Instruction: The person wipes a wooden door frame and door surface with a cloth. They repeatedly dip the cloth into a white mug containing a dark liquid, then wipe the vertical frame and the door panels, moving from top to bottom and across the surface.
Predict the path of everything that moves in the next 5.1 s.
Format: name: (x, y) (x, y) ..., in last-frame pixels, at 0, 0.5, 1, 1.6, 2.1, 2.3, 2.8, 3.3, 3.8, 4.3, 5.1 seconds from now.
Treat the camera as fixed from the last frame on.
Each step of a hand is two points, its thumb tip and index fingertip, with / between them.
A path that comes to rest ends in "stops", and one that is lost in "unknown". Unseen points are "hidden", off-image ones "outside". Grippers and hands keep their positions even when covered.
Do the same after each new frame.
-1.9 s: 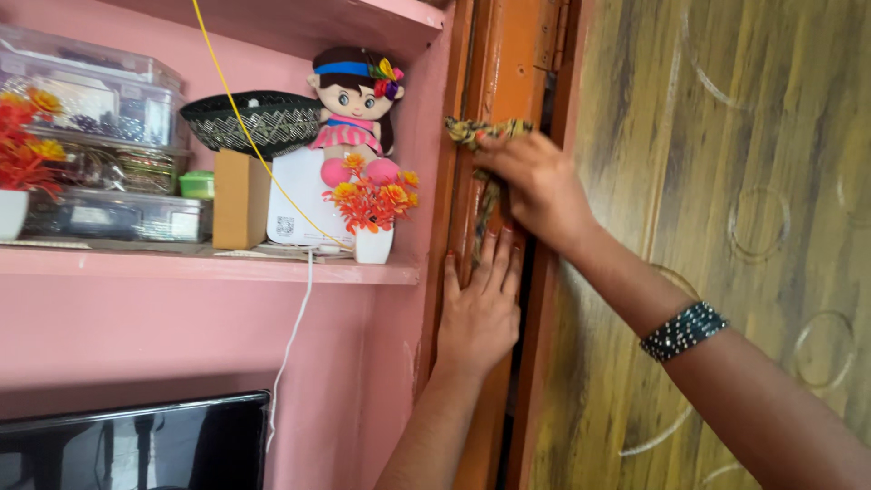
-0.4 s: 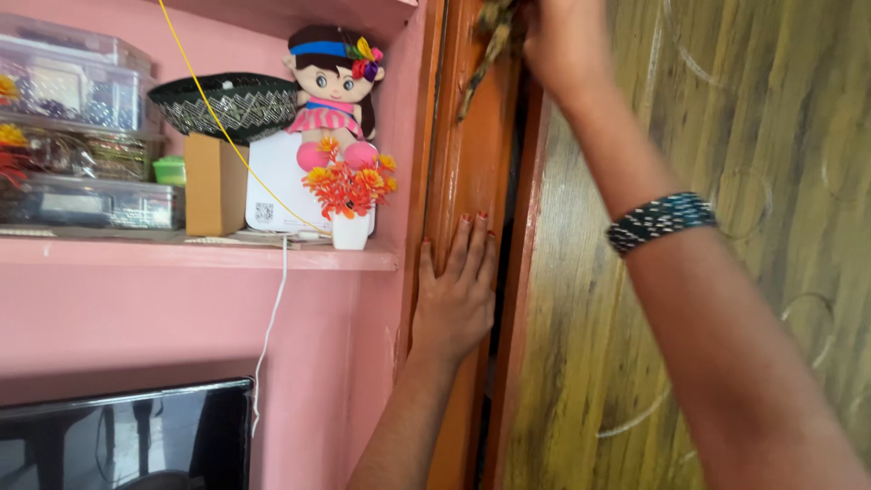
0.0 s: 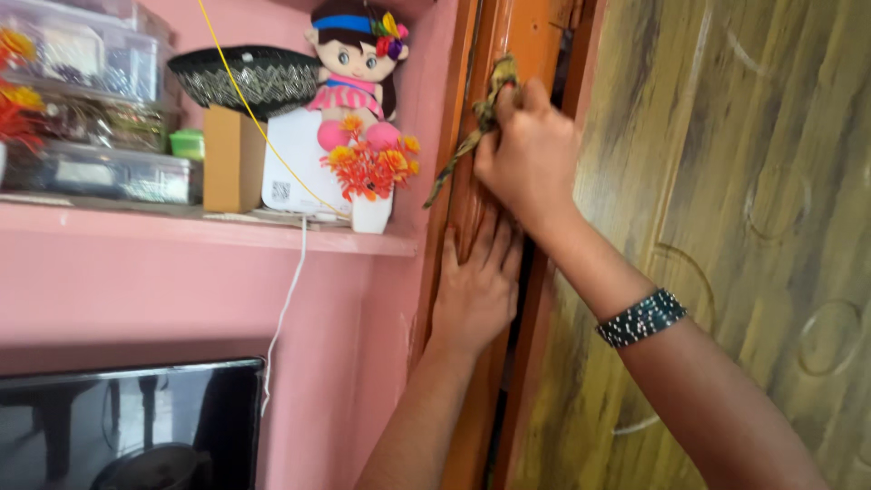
olive and black patterned cloth: (490, 103) (483, 107) (503, 19) (487, 175) (472, 347) (472, 415) (510, 221) (484, 354) (485, 468) (382, 319) outside
left hand: (510, 281)/(515, 233) (511, 279)/(515, 231) (506, 278)/(514, 230) (493, 268)/(472, 236) (473, 362)/(449, 339) (466, 365)/(445, 339) (442, 397)/(430, 354) (449, 438)/(424, 370) (470, 453)/(449, 456) (379, 353)/(366, 299) outside
right hand: (497, 132)/(506, 104) (501, 117)/(497, 86) (534, 38)/outside (516, 180)/(502, 153) (511, 378)/(489, 342) (502, 420)/(479, 387) (533, 221)/(524, 210) (496, 389)/(498, 345) (493, 459)/(487, 438) (512, 363)/(506, 324) (519, 365)/(511, 329)

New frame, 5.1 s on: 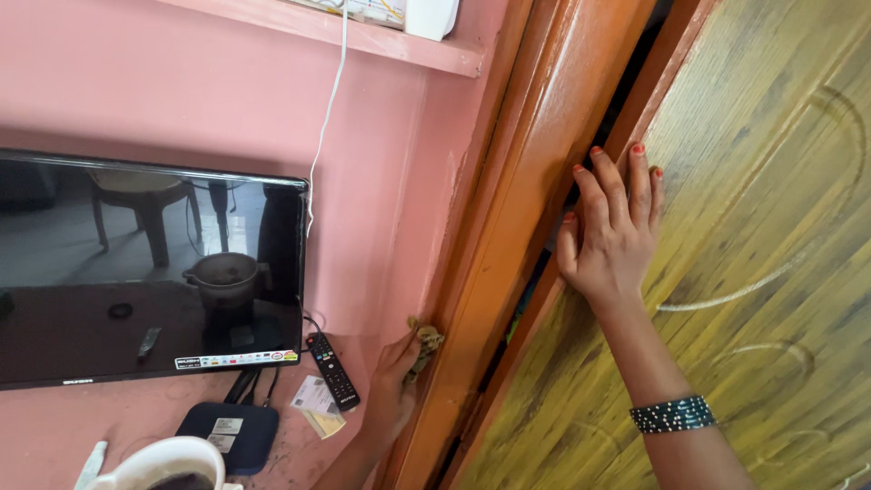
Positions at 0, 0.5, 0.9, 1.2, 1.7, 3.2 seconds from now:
olive and black patterned cloth: (425, 347) (474, 242) (434, 363) (426, 368) (508, 301) (440, 444)
left hand: (405, 376)/(419, 331) (439, 297)/(455, 225) (422, 399)/(429, 354) (423, 396)/(420, 352) (492, 338)/(510, 303) (419, 479)/(434, 436)

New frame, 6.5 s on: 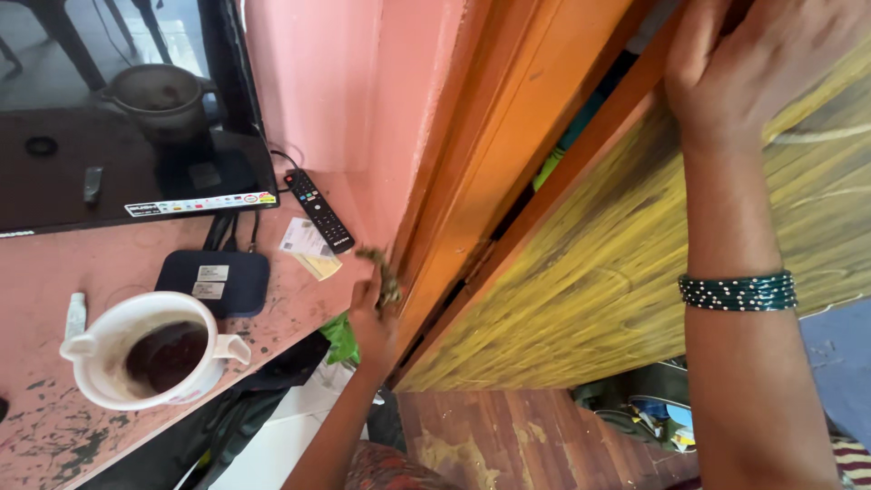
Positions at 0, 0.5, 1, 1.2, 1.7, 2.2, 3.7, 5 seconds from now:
olive and black patterned cloth: (382, 276) (400, 257) (456, 249) (476, 248) (451, 313) (491, 217) outside hidden
left hand: (386, 301)/(382, 269) (408, 300)/(407, 255) (458, 305)/(470, 264) (469, 298)/(489, 261) (440, 329)/(455, 304) (472, 233)/(475, 138) (601, 57)/outside (598, 65)/outside

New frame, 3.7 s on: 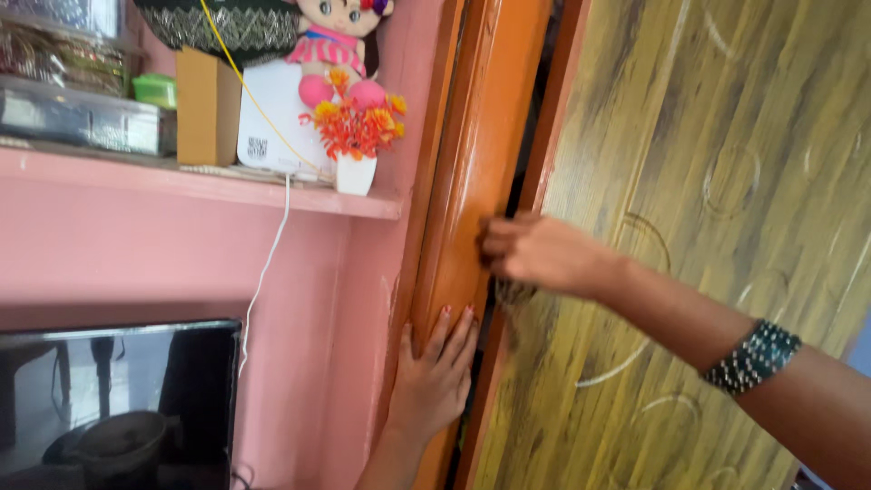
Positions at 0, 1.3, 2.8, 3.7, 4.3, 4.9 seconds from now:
olive and black patterned cloth: (506, 272) (489, 53) (464, 242) (432, 336) (458, 345) outside
left hand: (463, 365)/(470, 321) (464, 368)/(472, 323) (466, 371)/(473, 328) (458, 380)/(421, 310) outside outside
right hand: (508, 259)/(493, 265) (519, 55)/(526, 34) (484, 229)/(463, 221) (455, 328)/(432, 325) (472, 377)/(468, 351) outside

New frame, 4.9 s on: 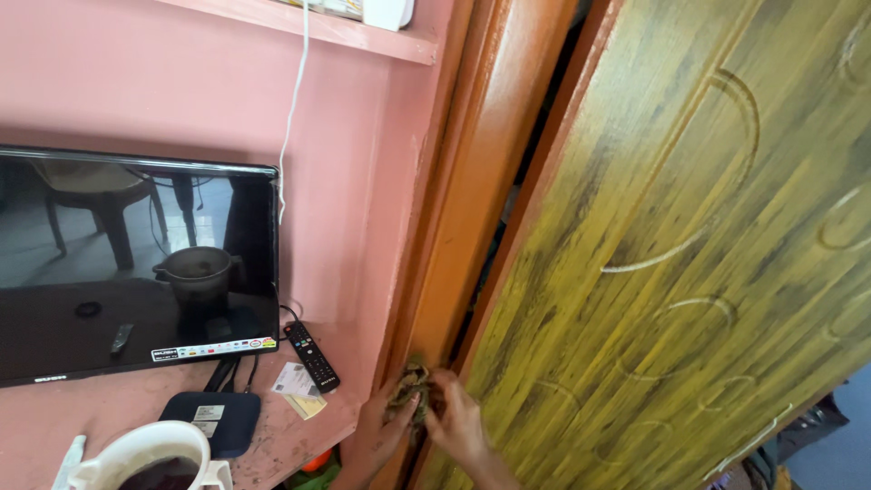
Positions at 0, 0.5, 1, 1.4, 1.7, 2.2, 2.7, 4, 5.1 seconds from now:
olive and black patterned cloth: (414, 391) (384, 248) (422, 203) (403, 280) (390, 346) (443, 325) (432, 394) (439, 378) (435, 391)
left hand: (412, 399)/(411, 377) (379, 269)/(373, 215) (427, 211)/(416, 182) (407, 292)/(401, 265) (393, 359)/(386, 333) (448, 359)/(456, 335) (420, 415)/(433, 399) (434, 408)/(439, 394) (427, 425)/(429, 414)
right hand: (426, 401)/(440, 369) (469, 283)/(468, 260) (477, 286)/(473, 267) (476, 287)/(473, 269) (480, 288)/(475, 271) (478, 290)/(474, 273) (477, 290)/(473, 275) stops

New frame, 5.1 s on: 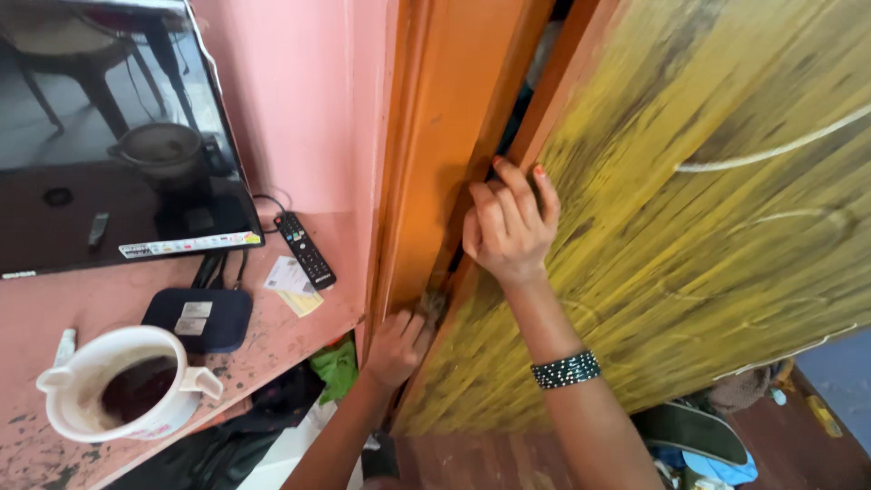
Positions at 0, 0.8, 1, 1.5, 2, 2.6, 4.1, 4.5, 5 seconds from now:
olive and black patterned cloth: (430, 306) (414, 348) (415, 327) (302, 382) (83, 402) (63, 420) (132, 406) (148, 387) (118, 381)
left hand: (422, 338)/(424, 327) (415, 367)/(417, 356) (404, 344)/(408, 338) (311, 387)/(314, 378) (109, 400)/(80, 392) (69, 379)/(57, 346) (68, 386)/(58, 352) (71, 384)/(59, 352) (62, 387)/(58, 353)
right hand: (489, 196)/(478, 183) (486, 199)/(477, 187) (488, 200)/(478, 188) (491, 199)/(481, 188) (480, 197)/(472, 188) (144, 374)/(127, 363) (110, 379)/(126, 367) (148, 404)/(153, 380) (116, 378)/(133, 357)

